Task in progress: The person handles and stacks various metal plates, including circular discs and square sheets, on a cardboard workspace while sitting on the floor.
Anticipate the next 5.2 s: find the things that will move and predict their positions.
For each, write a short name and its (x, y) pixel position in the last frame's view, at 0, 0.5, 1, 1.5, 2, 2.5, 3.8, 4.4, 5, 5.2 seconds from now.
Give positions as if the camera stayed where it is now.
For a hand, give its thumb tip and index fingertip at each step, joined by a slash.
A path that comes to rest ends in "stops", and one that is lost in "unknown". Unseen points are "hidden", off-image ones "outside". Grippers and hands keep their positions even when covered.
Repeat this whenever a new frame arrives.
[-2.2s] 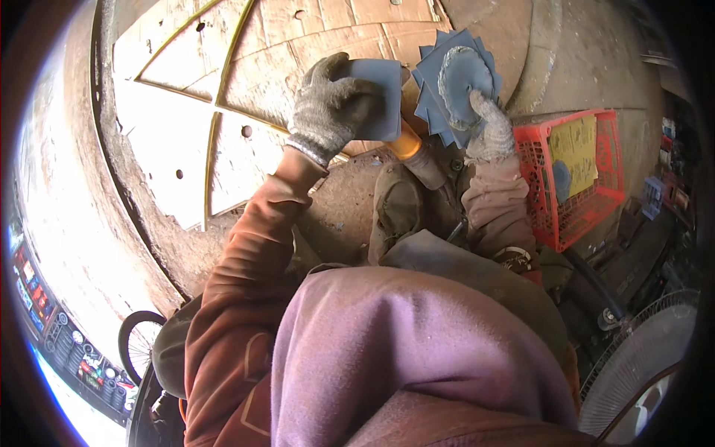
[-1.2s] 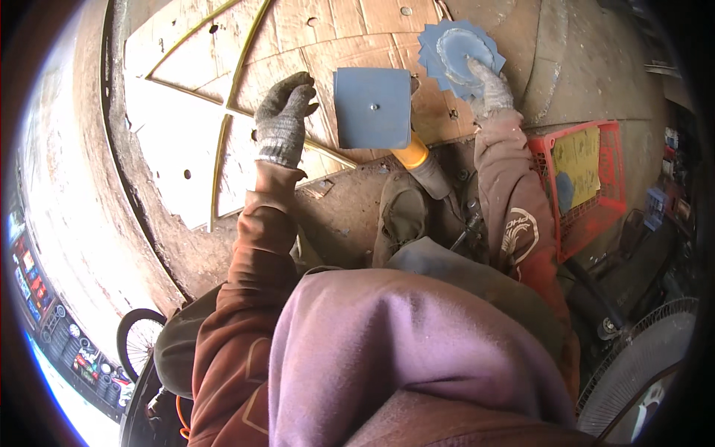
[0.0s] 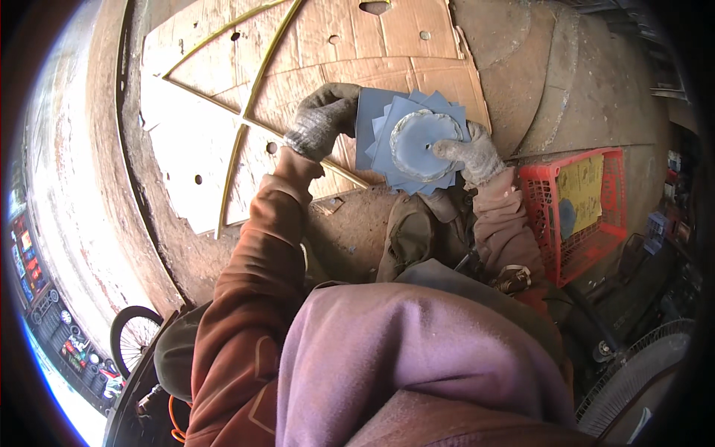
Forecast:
fanned sandpaper stack with worn round disc: (421, 143) (419, 142) (418, 142) (418, 141) (418, 141) (441, 123) (458, 117) (438, 108) (420, 96) (396, 96)
left hand: (350, 102)/(358, 99) (348, 93)/(362, 89) (352, 97)/(368, 92) (355, 99)/(374, 97) (360, 95)/(364, 91) (354, 101)/(361, 97) (349, 86)/(361, 81) (354, 93)/(363, 93) (350, 98)/(362, 94) (343, 95)/(355, 90)
right hand: (437, 149)/(431, 130) (434, 147)/(428, 129) (433, 146)/(428, 129) (432, 145)/(427, 128) (432, 145)/(428, 128) (455, 125)/(445, 107) (472, 118)/(461, 106) (457, 113)/(447, 95) (441, 99)/(430, 84) (415, 96)/(406, 83)

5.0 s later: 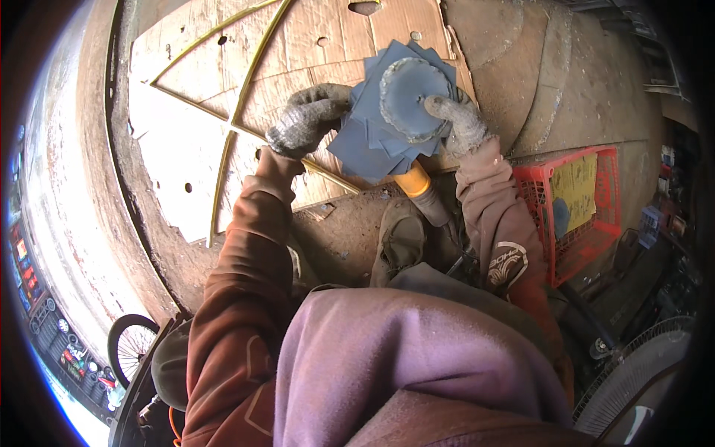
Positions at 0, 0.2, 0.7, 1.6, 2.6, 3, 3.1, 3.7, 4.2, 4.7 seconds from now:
fanned sandpaper stack with worn round disc: (410, 98) (385, 99) (399, 102) (418, 105) (413, 111) (433, 102) (402, 106) (397, 113) stops
left hand: (338, 102)/(350, 98) (331, 99)/(343, 94) (336, 103)/(343, 96) (332, 109)/(349, 100) (336, 113)/(343, 107) (339, 106)/(342, 108) (337, 103)/(339, 109) (338, 122)/(340, 121) (309, 105)/(329, 103) (331, 124)/(349, 112)
right hand: (432, 102)/(420, 86) (405, 99)/(395, 86) (418, 99)/(413, 90) (435, 109)/(427, 96) (433, 114)/(423, 100) (450, 105)/(435, 91) (427, 108)/(413, 94) (417, 113)/(405, 99) (421, 118)/(409, 107) (420, 117)/(411, 105)

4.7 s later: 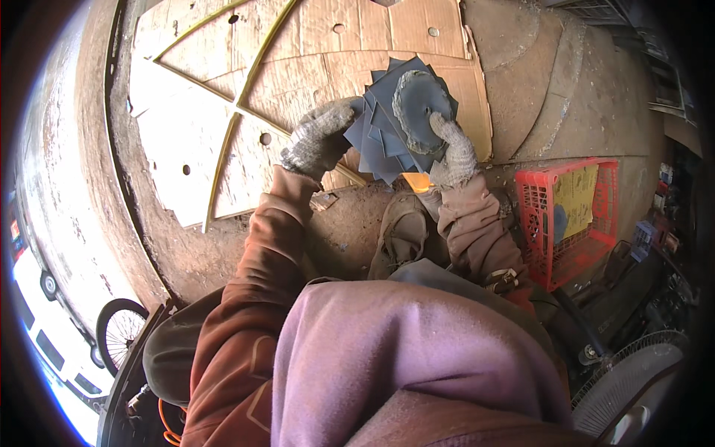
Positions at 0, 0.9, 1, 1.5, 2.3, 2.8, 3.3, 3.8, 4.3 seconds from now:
fanned sandpaper stack with worn round disc: (414, 111) (416, 110) (413, 110) (415, 112) (417, 113) (449, 98) (491, 111) (473, 121) (458, 147)
stack of square blue sandpaper sheets: (383, 139) (384, 137) (384, 137) (383, 140) (385, 139) (391, 133) (397, 125) stops
left hand: (344, 112)/(363, 102) (354, 105)/(359, 99) (354, 124)/(356, 110) (358, 153)/(355, 118) (351, 139)/(354, 139) (349, 136)/(348, 142) (383, 137)/(348, 81) (388, 133)/(353, 94) (375, 120)/(349, 87)
right hand: (435, 114)/(425, 100) (434, 112)/(424, 100) (433, 113)/(421, 101) (434, 113)/(421, 103) (436, 114)/(426, 103) (470, 105)/(455, 93) (508, 119)/(497, 102) (490, 127)/(476, 116) (475, 155)/(461, 139)

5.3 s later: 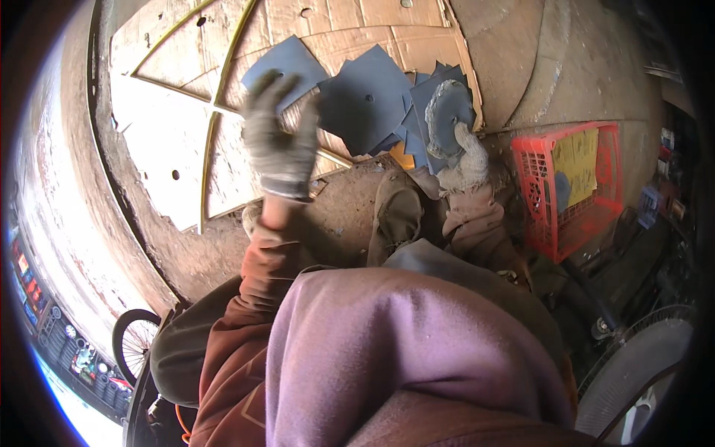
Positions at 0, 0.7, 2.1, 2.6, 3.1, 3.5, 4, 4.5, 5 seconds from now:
left hand: (317, 100)/(298, 77) (381, 147)/(370, 102) (377, 110)/(377, 82) (361, 108)/(364, 79) (371, 137)/(381, 114) (372, 147)/(375, 119) (374, 137)/(378, 119) (369, 136)/(377, 113) (342, 113)/(332, 85)

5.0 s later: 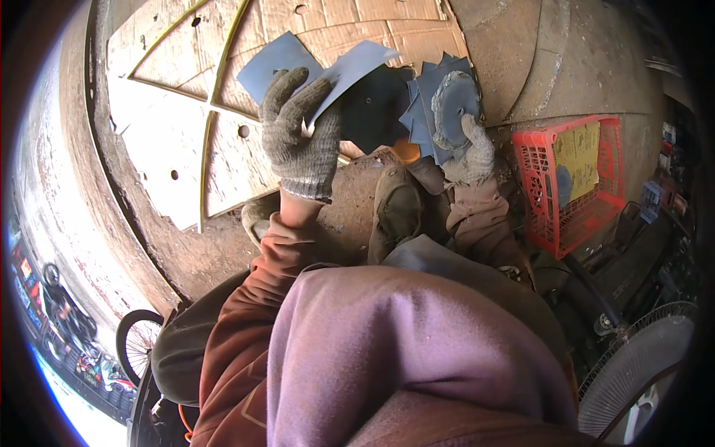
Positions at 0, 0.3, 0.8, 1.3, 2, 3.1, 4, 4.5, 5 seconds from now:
fanned sandpaper stack with worn round disc: (449, 110) (450, 108) (477, 105) (472, 105) (471, 84) (394, 73) (405, 75) (467, 83) (463, 82)
stack of square blue sandpaper sheets: (371, 103) (370, 97) (367, 100) (368, 100) (367, 93) (353, 106) (353, 106) (368, 100) (368, 97)
left hand: (338, 109)/(327, 80) (365, 124)/(374, 105) (361, 126)/(365, 100) (363, 135)/(366, 116) (369, 132)/(372, 112) (343, 144)/(344, 151) (332, 137)/(325, 136) (364, 100)/(363, 80) (370, 96)/(365, 70)
right hand: (467, 115)/(449, 102) (469, 115)/(450, 101) (496, 114)/(481, 97) (492, 115)/(477, 98) (499, 97)/(476, 72) (421, 75)/(401, 64) (430, 77)/(408, 65) (491, 94)/(476, 75) (488, 94)/(471, 76)

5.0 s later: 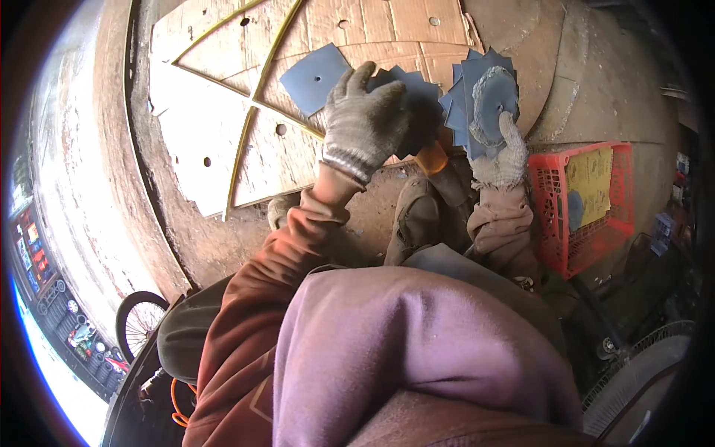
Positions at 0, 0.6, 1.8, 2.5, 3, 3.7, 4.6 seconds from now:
fanned sandpaper stack with worn round disc: (485, 103) (489, 105) (499, 114) (493, 114) (462, 106) (399, 111) (400, 110)
single square blue sandpaper sheet: (317, 79) (321, 85) (346, 69) (400, 113) hidden hidden hidden
left hand: (401, 109)/(399, 85) (315, 84)/(293, 66) (333, 73)/(309, 39) (391, 111)/(389, 91) (393, 111)/(388, 92) (355, 103)/(362, 99) (395, 99)/(384, 96)
right hand: (506, 115)/(492, 98) (510, 116)/(494, 99) (518, 127)/(502, 108) (511, 124)/(498, 109) (487, 113)/(471, 97) (403, 115)/(423, 106) (411, 110)/(436, 89)

